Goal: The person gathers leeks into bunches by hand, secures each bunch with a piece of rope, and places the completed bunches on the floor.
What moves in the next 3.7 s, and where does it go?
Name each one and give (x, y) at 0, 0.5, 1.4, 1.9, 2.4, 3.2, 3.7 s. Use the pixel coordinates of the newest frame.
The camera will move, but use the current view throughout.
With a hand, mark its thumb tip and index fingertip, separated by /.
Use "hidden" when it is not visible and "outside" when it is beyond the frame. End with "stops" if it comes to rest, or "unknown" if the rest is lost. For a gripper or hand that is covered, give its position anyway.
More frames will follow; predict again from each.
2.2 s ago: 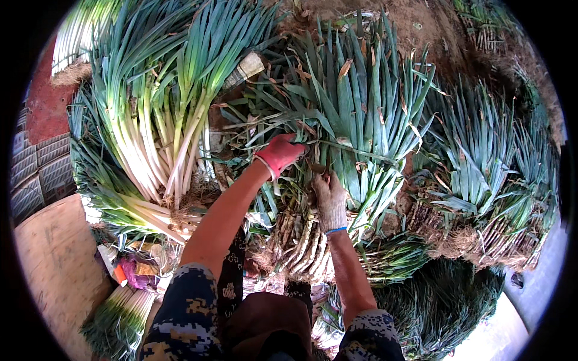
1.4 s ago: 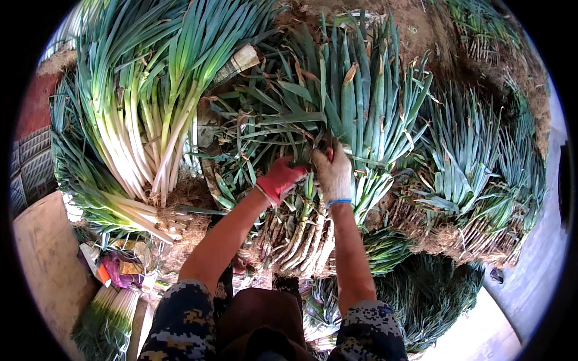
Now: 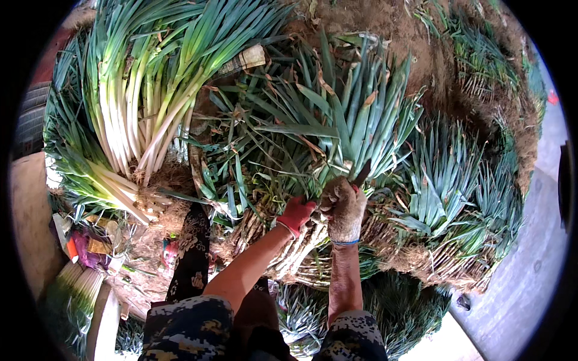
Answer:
large bundle of unpeeled leeks: (323, 176) (326, 188) (328, 184) (333, 185) (325, 178) (298, 218) (298, 218)
small knife: (360, 177) (322, 227) hidden hidden hidden (282, 321) hidden
pale binding strap: (336, 168) (336, 168) (337, 163) (401, 253) (419, 287) (231, 303) (245, 269)
left hand: (313, 203)/(311, 201) (310, 195)/(317, 198) (320, 207)/(318, 208) (318, 206)/(317, 202) (306, 190)/(305, 190) (137, 173)/(142, 200) (223, 202)/(235, 190)
right hand: (340, 179)/(335, 196) (312, 239)/(309, 238) (338, 178)/(351, 177) (406, 268)/(404, 265) (464, 304)/(453, 309) (273, 327)/(269, 335) (281, 292)/(280, 292)

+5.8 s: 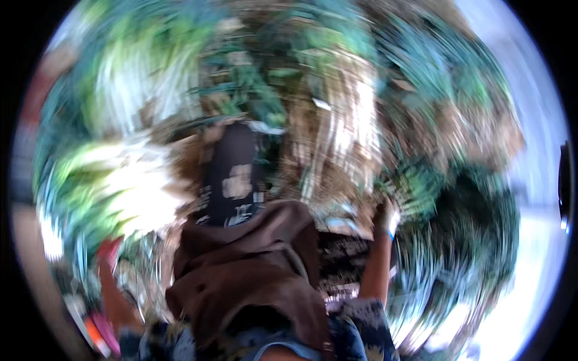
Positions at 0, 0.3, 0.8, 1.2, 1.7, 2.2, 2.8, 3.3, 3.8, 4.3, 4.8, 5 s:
large bundle of unpeeled leeks: (339, 95) (339, 95) (339, 95) (339, 95) (339, 95) (339, 95) (339, 95) (339, 95) (337, 86) (340, 81) stops
small knife: hidden (428, 210) hidden hidden hidden (379, 170) hidden hidden hidden hidden hidden hidden
bunch of thin leeks: hidden hidden hidden hidden hidden hidden hidden hidden hidden (317, 111) (304, 96) (309, 93)
left hand: (111, 232)/(113, 233) (98, 198)/(109, 207) (88, 166)/(89, 167) (124, 88)/(126, 96) (304, 44)/(301, 49) (302, 52)/(302, 57) (324, 65)/(321, 69) (322, 84)/(313, 86) (314, 129)/(313, 140) (319, 129)/(320, 132) (312, 113)/(311, 122) (320, 115)/(320, 125)
right hand: (380, 198)/(381, 195) (426, 213)/(415, 208) (344, 250)/(341, 253) (356, 251)/(354, 252) (435, 214)/(432, 211) (372, 167)/(369, 167) (337, 169)/(341, 165) (380, 152)/(387, 148) (332, 150)/(343, 137) (349, 124)/(357, 124) (338, 142)/(343, 135) (350, 128)/(366, 122)

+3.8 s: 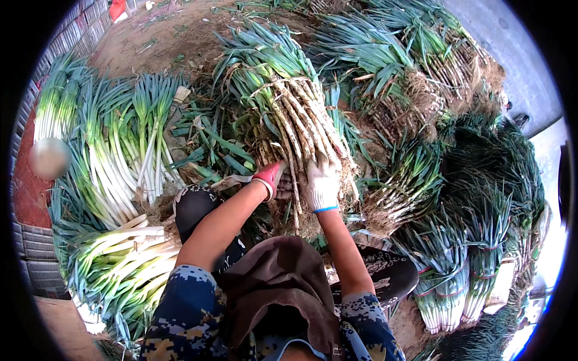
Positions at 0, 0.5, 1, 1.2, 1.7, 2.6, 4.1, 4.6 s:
bunch of thin leeks: hidden (278, 145) (256, 138) (259, 134) (264, 133) (266, 131) (183, 104) (141, 101)
left hand: (284, 161)/(288, 171) (285, 161)/(288, 162) (269, 151)/(273, 159) (276, 150)/(281, 158) (282, 154)/(287, 158) (278, 148)/(287, 149) (142, 128)/(146, 129) (76, 79)/(92, 66)
right hand: (303, 175)/(308, 160) (306, 147)/(316, 142) (301, 168)/(304, 159) (311, 149)/(324, 137) (294, 142)/(305, 138) (295, 181)/(297, 174) (306, 178)/(308, 174) (278, 203)/(275, 207)

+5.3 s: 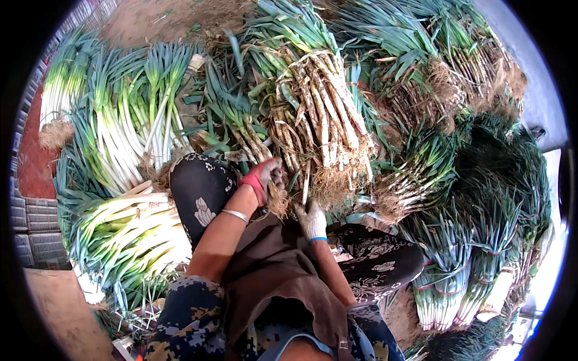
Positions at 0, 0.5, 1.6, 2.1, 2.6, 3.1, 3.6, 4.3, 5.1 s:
bunch of thin leeks: (250, 143) (246, 144) (246, 133) (247, 134) (231, 123) (232, 128) (232, 127) (237, 136) (247, 130)
left hand: (280, 160)/(280, 163) (259, 162)/(270, 164) (274, 143)/(281, 145) (273, 148)/(281, 145) (243, 136)/(248, 137) (245, 142)/(252, 145) (242, 143)/(251, 146) (257, 156)/(260, 160) (271, 146)/(280, 144)
right hand: (296, 206)/(308, 200) (283, 195)/(278, 201) (297, 152)/(308, 150) (291, 166)/(300, 156) (289, 175)/(299, 156) (283, 172)/(289, 158) (278, 178)/(283, 168) (270, 182)/(285, 175) (288, 178)/(294, 174)

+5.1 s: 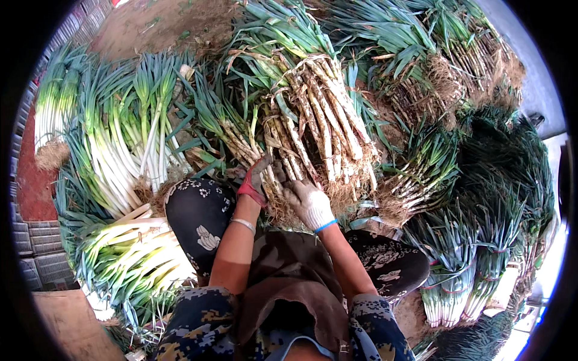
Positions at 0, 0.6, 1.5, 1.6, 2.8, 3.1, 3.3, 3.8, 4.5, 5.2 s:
bunch of thin leeks: (240, 144) (175, 158) (270, 193) (263, 189) (350, 140) (509, 145) (455, 177) (432, 173) stops
left hand: (267, 160)/(276, 156) (132, 190)/(153, 180) (280, 180)/(289, 182) (279, 180)/(289, 182) (193, 19)/(225, 3) (510, 114)/(501, 114) (445, 145)/(440, 142) (295, 78)/(295, 80) (271, 82)/(278, 85) (262, 80)/(270, 80)
right hand: (287, 193)/(293, 188) (301, 187)/(308, 172) (324, 235)/(331, 208) (312, 221)/(322, 199) (369, 218)/(399, 181) (451, 159)/(474, 158) (415, 197)/(424, 202) (411, 190)/(425, 194) (341, 128)/(355, 123) (345, 127)/(362, 120)

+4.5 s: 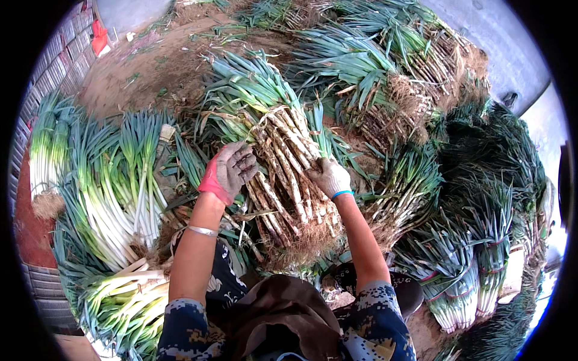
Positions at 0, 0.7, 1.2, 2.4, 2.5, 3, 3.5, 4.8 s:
bunch of thick leeks: hidden (223, 150) (234, 151) (233, 153) (235, 153) (246, 153) (238, 147) (260, 147)
left hand: (235, 144)/(243, 145) (228, 143)/(235, 141) (246, 152)/(251, 152) (247, 154)/(252, 150) (249, 152)/(254, 150) (261, 155)/(268, 160) (246, 152)/(257, 155) (261, 163)/(276, 162)
right hand: (309, 172)/(322, 164) (313, 170)/(329, 159) (304, 160)/(315, 160) (316, 161)/(317, 166) (310, 166)/(319, 163) (271, 202)/(275, 188) (301, 159)/(315, 156) (331, 158)/(343, 151)

